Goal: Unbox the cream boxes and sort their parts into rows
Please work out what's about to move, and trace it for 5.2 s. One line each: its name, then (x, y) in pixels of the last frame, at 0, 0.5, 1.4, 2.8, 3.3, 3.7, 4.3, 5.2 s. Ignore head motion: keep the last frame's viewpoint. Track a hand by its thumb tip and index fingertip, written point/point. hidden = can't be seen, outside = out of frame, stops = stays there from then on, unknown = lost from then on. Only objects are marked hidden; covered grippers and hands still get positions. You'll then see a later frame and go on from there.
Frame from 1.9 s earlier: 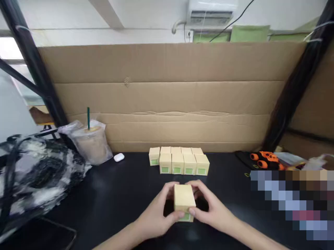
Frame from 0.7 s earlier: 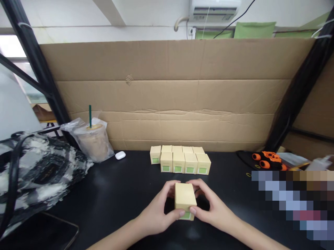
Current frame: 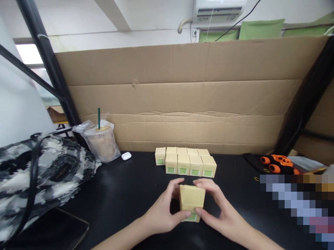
cream box with green label: (192, 202) (191, 204) (184, 190) (171, 175) (182, 189) (181, 190) (185, 203) (180, 203)
green plastic lid: hidden (183, 200) hidden (201, 196) (201, 195) stops
left hand: (188, 216)/(184, 182) (188, 218)/(179, 192) (181, 207)/(187, 217) (170, 173)/(161, 167) (183, 190)/(174, 177) (177, 182)/(178, 178) (186, 189)/(192, 193) (183, 187)/(192, 188)
right hand: (201, 207)/(197, 188) (204, 229)/(195, 192) (200, 202)/(193, 200) (206, 193)/(199, 189) (197, 205)/(194, 201) (208, 216)/(200, 215) (207, 221)/(200, 227) (200, 213)/(192, 212)

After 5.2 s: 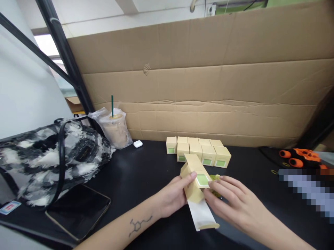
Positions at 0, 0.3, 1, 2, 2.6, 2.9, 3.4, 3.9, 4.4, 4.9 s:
cream box with green label: (196, 186) (197, 184) (182, 170) (151, 149) stops
green plastic lid: (215, 178) (215, 178) (215, 178) (215, 178) (215, 184) (205, 189) (209, 186) (218, 183) (213, 194) (210, 197)
clear plastic cup with yellow sticker: hidden hidden (218, 195) (218, 195) (212, 195) (206, 201) (206, 199) (175, 175) stops
pale pink rounded insert: hidden hidden hidden hidden hidden hidden hidden (213, 191) (203, 199) (202, 200)
yellow loop strap: (219, 179) (219, 179) (219, 179) (219, 179) (213, 179) (205, 183) (213, 180) (221, 176) (216, 186) (215, 190)
left hand: (197, 173)/(206, 175) (196, 172)/(203, 174) (184, 164)/(181, 156) (156, 155)/(154, 151) (191, 181)/(186, 159) (210, 213)/(201, 187) (211, 213)/(203, 187) (173, 188)/(174, 171) (199, 178)/(215, 203) (210, 196)/(202, 190)
right hand: (216, 197)/(206, 196) (219, 205)/(204, 201) (217, 193)/(206, 178) (224, 186)/(218, 179) (215, 191)/(210, 172) (206, 191)/(202, 184) (214, 180)/(212, 185) (219, 176)/(217, 181) (217, 186)/(210, 189) (211, 208)/(206, 186)

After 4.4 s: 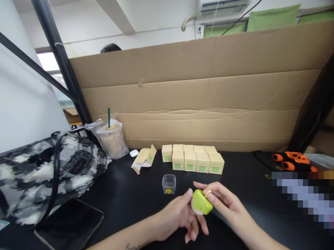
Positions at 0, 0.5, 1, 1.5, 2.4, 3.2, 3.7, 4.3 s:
green plastic lid: (202, 201) (201, 205) (199, 205) (200, 207) (211, 191) (219, 175) (214, 182) (202, 189)
pale pink rounded insert: (196, 208) (196, 209) (196, 213) (197, 213) (200, 191) (193, 184) (193, 185) hidden
yellow loop strap: (208, 193) (208, 197) hidden hidden (218, 191) (222, 187) (224, 185) (212, 189)
left hand: (193, 186)/(210, 212) (203, 204)/(197, 199) (212, 226)/(195, 184) (205, 226)/(200, 188) (210, 206)/(197, 188) (202, 192)/(193, 183) (199, 191)/(197, 177) (208, 188)/(206, 185)
right hand: (209, 193)/(203, 197) (206, 217)/(200, 194) (210, 223)/(196, 204) (214, 228)/(191, 201) (210, 203)/(206, 184) (219, 181)/(219, 169) (213, 190)/(213, 175) (214, 194)/(209, 189)

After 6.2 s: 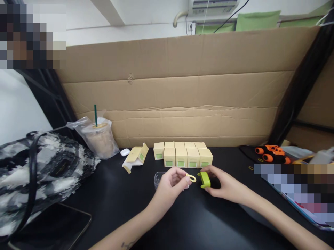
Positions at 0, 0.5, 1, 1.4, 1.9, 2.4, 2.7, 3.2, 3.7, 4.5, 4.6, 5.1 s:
cream box with green label: (170, 158) (170, 158) (170, 158) (170, 158) (170, 158) (164, 161) (165, 158) (185, 197) (182, 187) (182, 191) (184, 191) (178, 177)
yellow loop strap: (192, 178) (194, 184) (203, 199) (224, 175) (223, 180) stops
left hand: (193, 178)/(187, 179) (198, 184)/(190, 184) (207, 200)/(200, 201) (205, 202)/(199, 202) (202, 226)/(205, 219) (206, 241)/(208, 212) (198, 204)/(200, 190) (194, 220)/(192, 181) (188, 202)/(186, 169) (185, 198)/(184, 185) (186, 199)/(189, 190) (176, 187)/(180, 190)
right hand: (208, 188)/(202, 174) (204, 187)/(202, 176) (203, 205)/(195, 203) (220, 178)/(226, 175) (210, 159)/(207, 154) (166, 161)/(164, 153) (173, 161)/(170, 144) (201, 206)/(188, 186) (198, 195)/(194, 179) (197, 194)/(190, 182) (195, 195)/(190, 191) (200, 194)/(195, 198)

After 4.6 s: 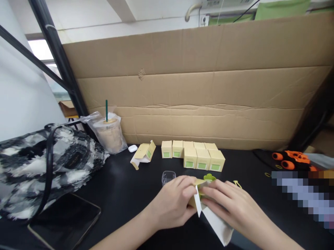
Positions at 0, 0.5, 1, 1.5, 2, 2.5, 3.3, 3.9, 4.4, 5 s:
cream box with green label: (199, 196) (192, 181) (185, 172) (183, 169) (196, 182) (193, 181) (161, 149) (157, 151) (170, 159) (173, 163)
green plastic lid with yellow loop: (199, 189) (201, 190) (225, 185) (222, 208) (215, 228) stops
clear plastic cup with yellow sticker: hidden hidden hidden hidden hidden (200, 179) (195, 175) (165, 200) stops
left hand: (197, 203)/(201, 194) (186, 188)/(191, 192) (177, 176)/(183, 174) (172, 172)/(182, 170) (185, 187)/(195, 182) (182, 183)/(192, 182) (157, 156)/(158, 147) (163, 155)/(147, 139) (171, 160)/(171, 156) (168, 156)/(175, 158)
right hand: (208, 199)/(201, 194) (214, 199)/(208, 203) (233, 185)/(236, 190) (227, 202)/(224, 201) (215, 190)/(209, 182) (205, 200)/(202, 194) (203, 189)/(199, 191) (172, 193)/(170, 191) (185, 176)/(173, 168) (185, 181)/(180, 184)

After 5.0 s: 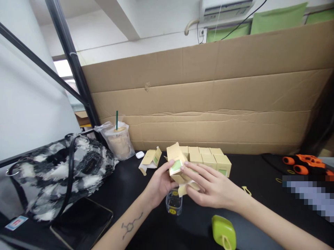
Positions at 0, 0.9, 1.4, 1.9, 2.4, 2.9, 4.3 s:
cream box with green label: (179, 167) (174, 167) (124, 166) (130, 165) stops
green plastic lid with yellow loop: (224, 232) (224, 232) (224, 232) (225, 231) (227, 203) (217, 212) (226, 220)
pale pink rounded insert: hidden hidden hidden hidden (216, 200) (209, 210) (215, 225)
left hand: (174, 161)/(181, 162) (169, 160)/(160, 151) (122, 155)/(120, 152) (131, 150)/(128, 146) (203, 179)/(210, 191) (209, 199)/(211, 207) outside/(222, 213)
right hand: (191, 184)/(187, 187) (192, 192)/(186, 189) (230, 201)/(218, 201) (228, 218)/(218, 212) (238, 221)/(216, 193) (220, 218)/(206, 197) (233, 237)/(211, 211)

